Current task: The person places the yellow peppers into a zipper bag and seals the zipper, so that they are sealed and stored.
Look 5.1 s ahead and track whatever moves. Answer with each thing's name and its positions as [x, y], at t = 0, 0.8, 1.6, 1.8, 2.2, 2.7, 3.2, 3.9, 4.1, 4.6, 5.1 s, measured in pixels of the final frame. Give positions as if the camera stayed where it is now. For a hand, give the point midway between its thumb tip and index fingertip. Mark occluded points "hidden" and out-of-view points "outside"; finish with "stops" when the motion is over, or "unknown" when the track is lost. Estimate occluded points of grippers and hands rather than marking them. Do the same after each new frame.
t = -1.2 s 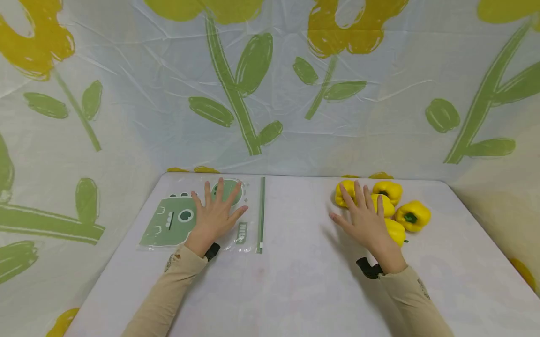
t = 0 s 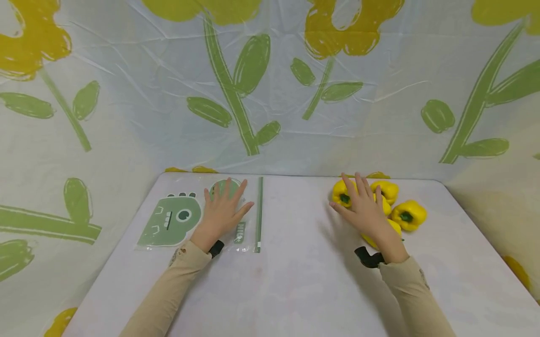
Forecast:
clear zipper bag with green dinosaur print: [200, 213] [200, 213] [206, 212] [206, 213] [208, 212] [209, 211] [209, 212] [210, 213] [211, 213] [213, 211] [216, 213]
left hand: [249, 193] [260, 221] [262, 224] [258, 231] [260, 232] [260, 231] [261, 233] [262, 229] [262, 226] [264, 222] [266, 224]
right hand: [339, 188] [289, 193] [271, 220] [269, 221] [266, 224] [265, 225] [265, 224] [268, 221] [269, 220] stops

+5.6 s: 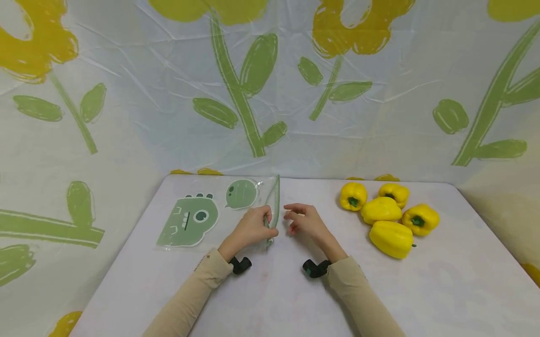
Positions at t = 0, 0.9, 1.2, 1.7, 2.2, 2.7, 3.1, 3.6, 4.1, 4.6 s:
yellow bell pepper: [354, 197] [350, 195] [349, 194] [340, 196] [332, 199] [333, 198] [333, 191] [299, 184] [282, 198] [276, 201]
right hand: [289, 211] [355, 188] [349, 190] [342, 192] [330, 200] [336, 199] [339, 192] [303, 185] [286, 199] [280, 203]

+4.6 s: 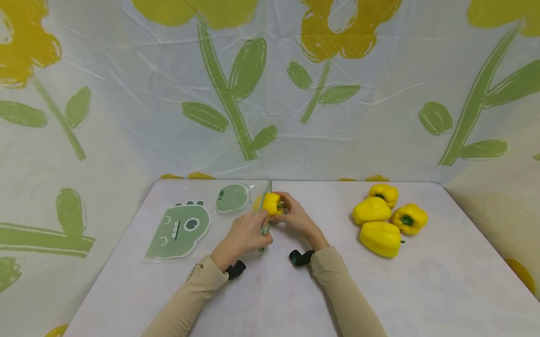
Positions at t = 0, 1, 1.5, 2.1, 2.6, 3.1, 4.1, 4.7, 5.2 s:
yellow bell pepper: [267, 204] [258, 199] [257, 198] stops
yellow bell pepper: [380, 239] [380, 239] [380, 239] [380, 239] [380, 239] [380, 239] [378, 236] [349, 199] [305, 180]
right hand: [272, 206] [268, 203] [268, 202] [276, 199] [326, 182] [396, 209] [388, 233] [358, 196] [314, 179]

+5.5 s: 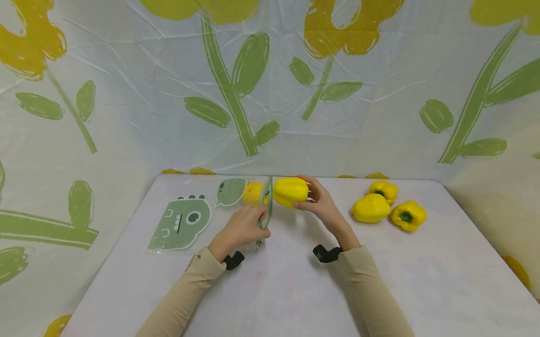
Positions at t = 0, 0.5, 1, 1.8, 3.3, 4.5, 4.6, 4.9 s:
yellow bell pepper: [290, 192] [278, 208] [268, 211] [265, 210] [259, 210] [253, 208] [253, 208] [246, 207]
right hand: [297, 190] [284, 206] [275, 212] [273, 210] [278, 214] [275, 214] stops

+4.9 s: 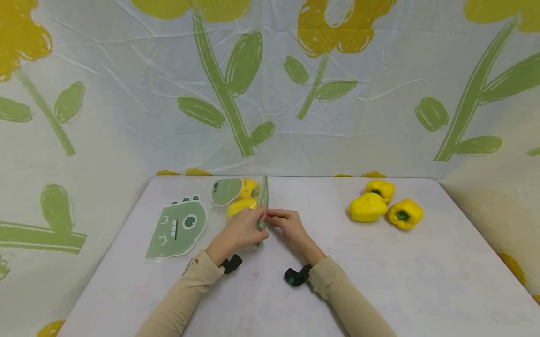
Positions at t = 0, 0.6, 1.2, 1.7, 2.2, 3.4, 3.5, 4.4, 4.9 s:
yellow bell pepper: [368, 207] [368, 207] [368, 207] [368, 207] [361, 209] [348, 195] [344, 189] [275, 197] [270, 196]
right hand: [269, 216] [272, 212] [333, 182] [372, 191] [363, 204] [356, 193] [351, 187] [282, 194] [275, 196]

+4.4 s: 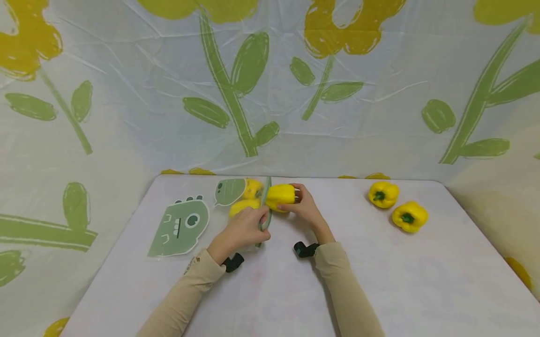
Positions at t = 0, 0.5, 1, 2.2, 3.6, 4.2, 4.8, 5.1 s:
yellow bell pepper: [279, 198] [274, 197] [271, 197] [263, 193] [258, 195] [256, 194] stops
right hand: [286, 195] [279, 196] [276, 198] [270, 196] stops

